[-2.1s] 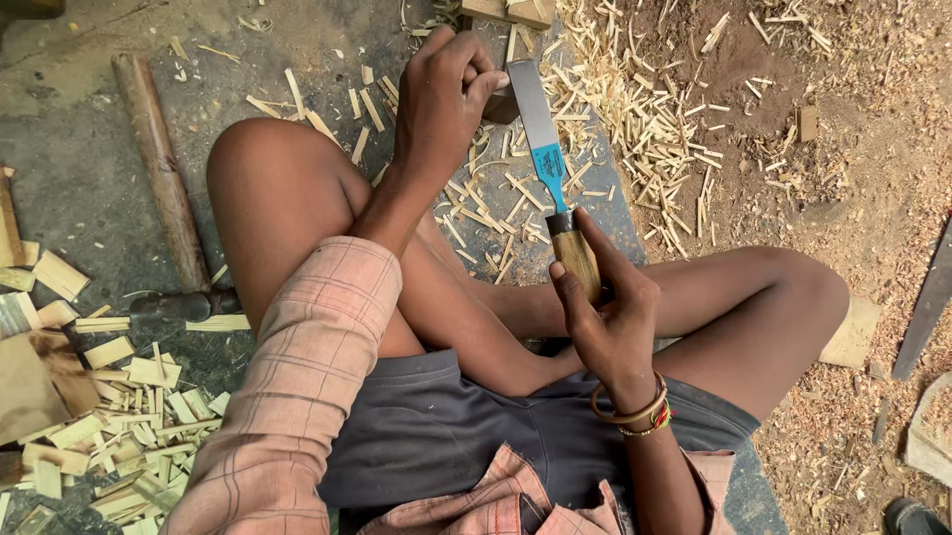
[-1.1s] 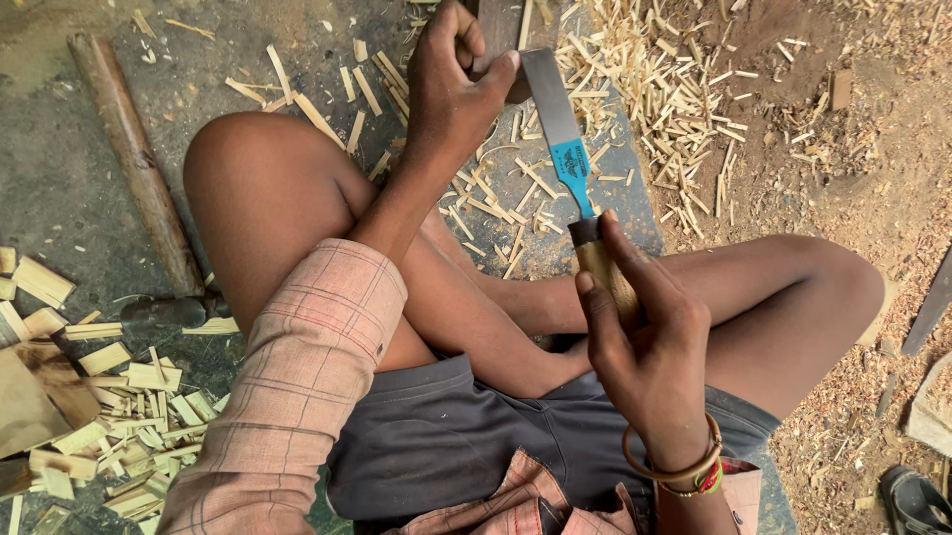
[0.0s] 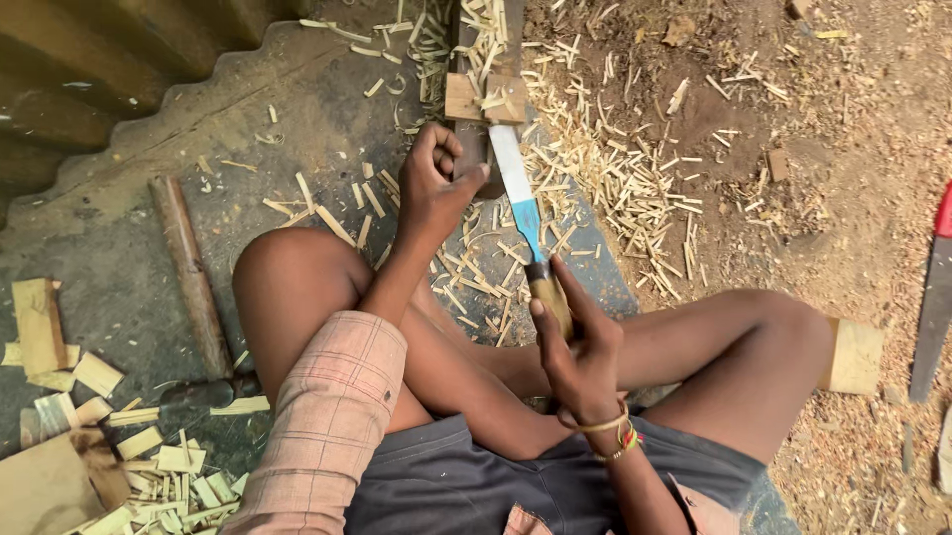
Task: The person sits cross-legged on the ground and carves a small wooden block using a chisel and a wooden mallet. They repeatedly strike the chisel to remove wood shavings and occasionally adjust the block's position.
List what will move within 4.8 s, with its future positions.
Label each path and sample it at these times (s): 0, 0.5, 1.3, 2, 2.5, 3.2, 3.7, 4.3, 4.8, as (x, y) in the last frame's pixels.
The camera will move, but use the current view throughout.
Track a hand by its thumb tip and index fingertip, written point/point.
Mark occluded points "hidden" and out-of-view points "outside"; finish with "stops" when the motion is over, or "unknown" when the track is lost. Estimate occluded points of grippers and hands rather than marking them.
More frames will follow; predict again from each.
blue chisel with wooden handle: (531, 235) (545, 267) (528, 254) (562, 270) (545, 274) (530, 260) (525, 232) (594, 279) (780, 298)
small thin wooden peg: (485, 155) (489, 148) (486, 133) (487, 154) (489, 151) (480, 147) (484, 166) (488, 190) (650, 272)
left hand: (481, 172)/(457, 159) (486, 174)/(482, 161) (479, 164)/(475, 161) (486, 181)/(483, 158) (480, 172)/(476, 164) (476, 160)/(469, 160) (477, 167)/(470, 165) (488, 191)/(486, 187) (636, 276)/(634, 269)
right hand: (540, 307)/(563, 258) (553, 338)/(576, 287) (538, 326)/(553, 274) (562, 338)/(585, 287) (554, 346)/(573, 294) (541, 329)/(552, 276) (533, 299)/(554, 250) (591, 345)/(611, 300) (742, 361)/(767, 320)

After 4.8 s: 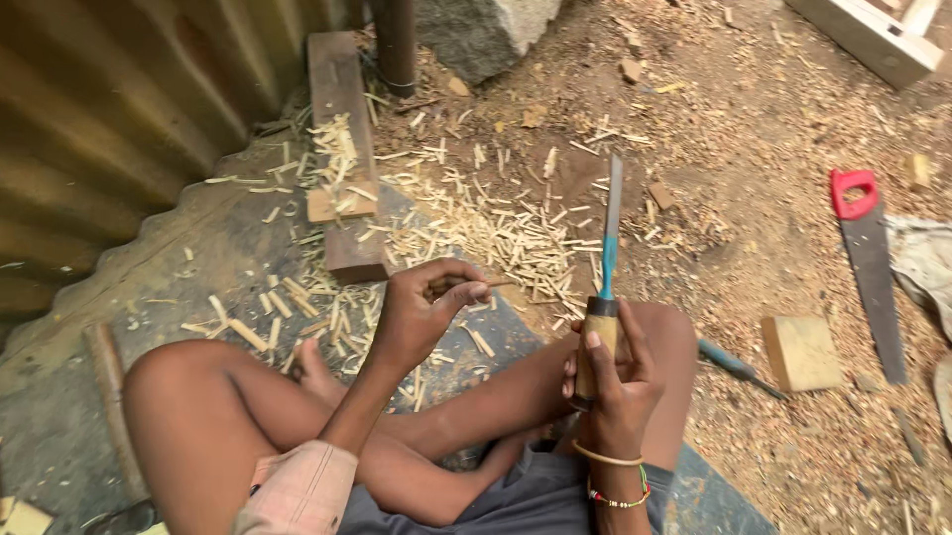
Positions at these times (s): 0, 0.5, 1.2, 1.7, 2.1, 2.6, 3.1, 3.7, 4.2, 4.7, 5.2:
blue chisel with wooden handle: (608, 276) (648, 292) (559, 286) (544, 287) (538, 293) (542, 297) (533, 326) (462, 283) (396, 192) (345, 187) (339, 177)
small thin wooden peg: hidden hidden hidden hidden (288, 287) (311, 275) (340, 255) (372, 232) stops
left hand: (479, 290)/(480, 285) (495, 288)/(498, 273) (248, 336)/(247, 328) (291, 292)/(278, 273) (285, 297)/(282, 279) (301, 275)/(301, 259) (352, 255)/(356, 243) (373, 251)/(374, 238) (375, 248)/(375, 236) (374, 247)/(370, 234) (372, 249)/(364, 232)
right hand: (591, 339)/(615, 300) (634, 338)/(652, 302) (559, 335)/(561, 308) (540, 335)/(551, 299) (534, 336)/(549, 300) (537, 341)/(551, 304) (540, 352)/(525, 312) (460, 305)/(460, 243) (377, 160)/(409, 167) (321, 165)/(359, 163) (302, 145)/(338, 147)

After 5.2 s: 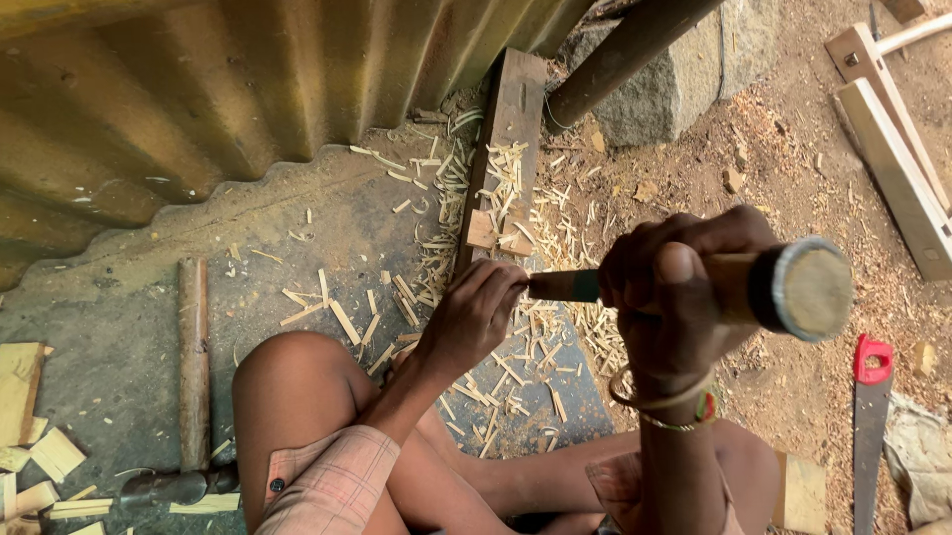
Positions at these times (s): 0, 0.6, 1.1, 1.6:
blue chisel with wooden handle: (662, 287) (600, 271) (678, 326) (701, 361)
left hand: (515, 295)/(519, 278) (501, 301)/(515, 282) (480, 291)/(509, 280) (486, 294)/(508, 284)
right hand: (644, 243)/(660, 250) (565, 255)/(585, 256) (674, 293)/(686, 301) (711, 344)/(681, 365)

